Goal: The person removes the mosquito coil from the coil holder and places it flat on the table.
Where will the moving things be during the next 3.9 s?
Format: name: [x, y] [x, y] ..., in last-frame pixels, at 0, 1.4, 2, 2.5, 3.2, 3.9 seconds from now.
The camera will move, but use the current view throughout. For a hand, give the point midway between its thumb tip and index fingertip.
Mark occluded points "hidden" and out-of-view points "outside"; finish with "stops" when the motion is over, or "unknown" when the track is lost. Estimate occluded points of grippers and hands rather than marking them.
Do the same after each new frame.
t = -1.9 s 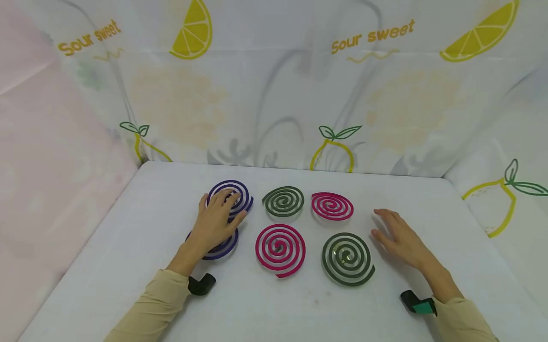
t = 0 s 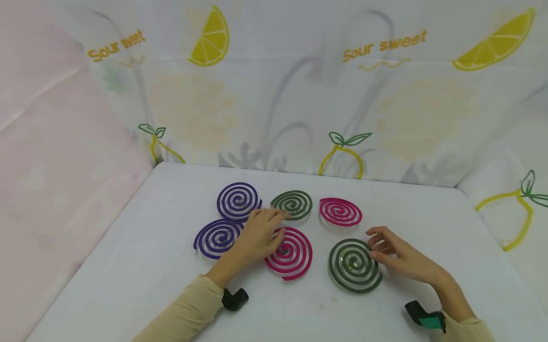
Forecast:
green mosquito coil: [354, 263] [354, 263] [356, 265] [354, 263] [356, 262] [362, 248]
left hand: [284, 225] [332, 243] [333, 246] [333, 246] [333, 249] [337, 239]
right hand: [364, 245] [366, 257] [365, 257] [362, 253] [361, 249] [370, 233]

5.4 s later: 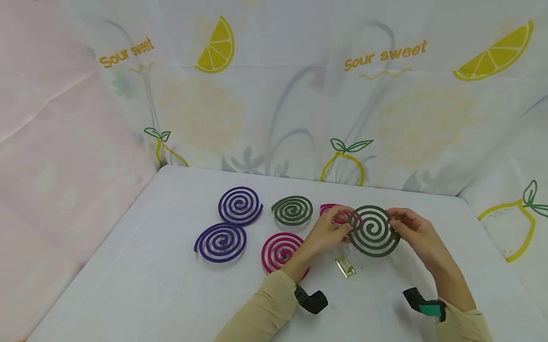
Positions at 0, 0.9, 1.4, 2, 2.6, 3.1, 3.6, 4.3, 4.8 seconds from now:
green mosquito coil: [373, 230] [386, 231] [390, 231] [393, 234] [396, 239] [397, 245] stops
left hand: [349, 220] [361, 221] [366, 221] [370, 226] [375, 233] [375, 241] [376, 245] [376, 250] [377, 249]
right hand: [385, 218] [395, 219] [400, 219] [404, 221] [406, 225] [403, 230] [403, 232] [396, 233] [396, 231]

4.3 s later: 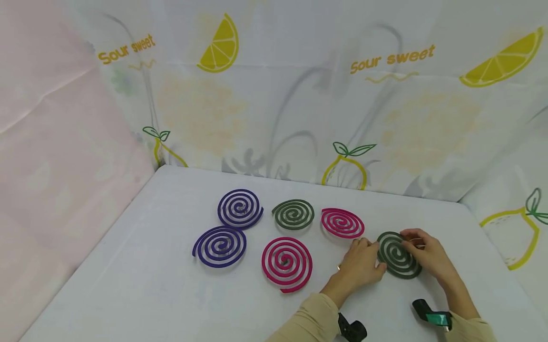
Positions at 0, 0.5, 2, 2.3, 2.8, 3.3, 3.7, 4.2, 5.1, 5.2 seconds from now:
left hand: [379, 256] [380, 256] [390, 256] [390, 253] [383, 239] [373, 232] [362, 223] [338, 214] [332, 216] [333, 217]
right hand: [399, 239] [398, 237] [401, 233] [401, 232] [398, 230] [392, 228] [387, 229] [380, 228] [368, 223] [367, 223]

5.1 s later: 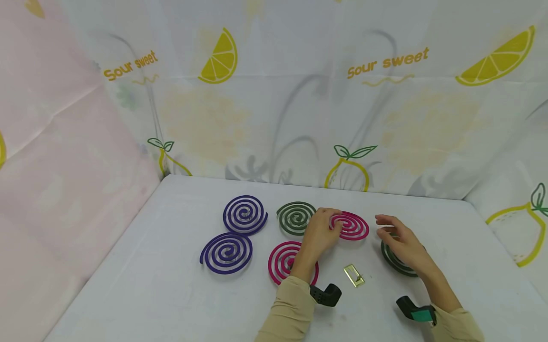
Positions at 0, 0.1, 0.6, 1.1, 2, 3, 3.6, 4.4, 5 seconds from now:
pink mosquito coil: [348, 225] [349, 225] [349, 225] [348, 226] [349, 223] [357, 224] [361, 227] [368, 231] [372, 233]
left hand: [337, 218] [337, 219] [334, 220] [331, 218] [332, 214] [334, 215] [337, 217] [343, 221] [347, 224]
right hand: [373, 224] [372, 224] [364, 227] [362, 228] [362, 226] [373, 223] [378, 225] [384, 225] [388, 227]

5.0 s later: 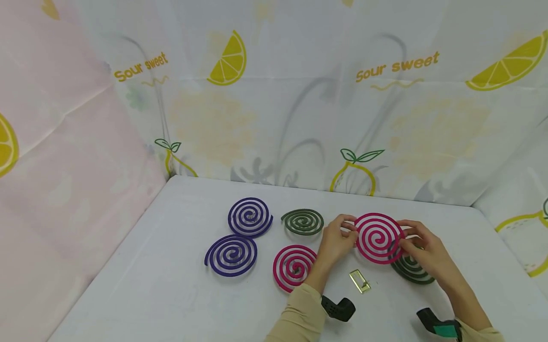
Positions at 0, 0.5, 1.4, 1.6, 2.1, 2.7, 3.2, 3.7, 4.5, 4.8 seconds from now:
pink mosquito coil: [379, 237] [384, 240] [391, 245] [392, 246] [398, 251] [403, 253] [407, 254] [410, 255] stops
left hand: [354, 228] [358, 234] [366, 240] [366, 240] [372, 245] [377, 249] [381, 249] stops
right hand: [395, 232] [399, 233] [407, 234] [408, 235] [412, 238] [415, 241] stops

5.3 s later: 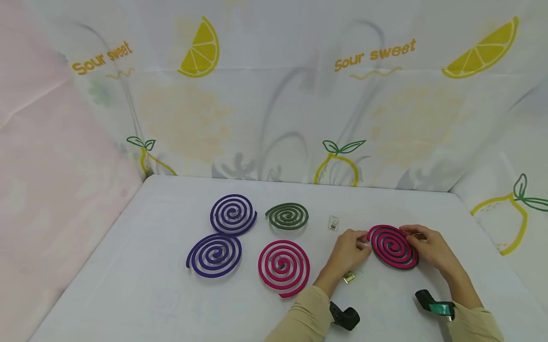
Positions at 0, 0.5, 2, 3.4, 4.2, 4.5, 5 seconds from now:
left hand: [366, 242] [365, 242] [368, 234] [339, 226] [300, 239] [289, 242] [275, 242]
right hand: [400, 233] [401, 233] [402, 224] [366, 225] [348, 230] [344, 232] [335, 238]

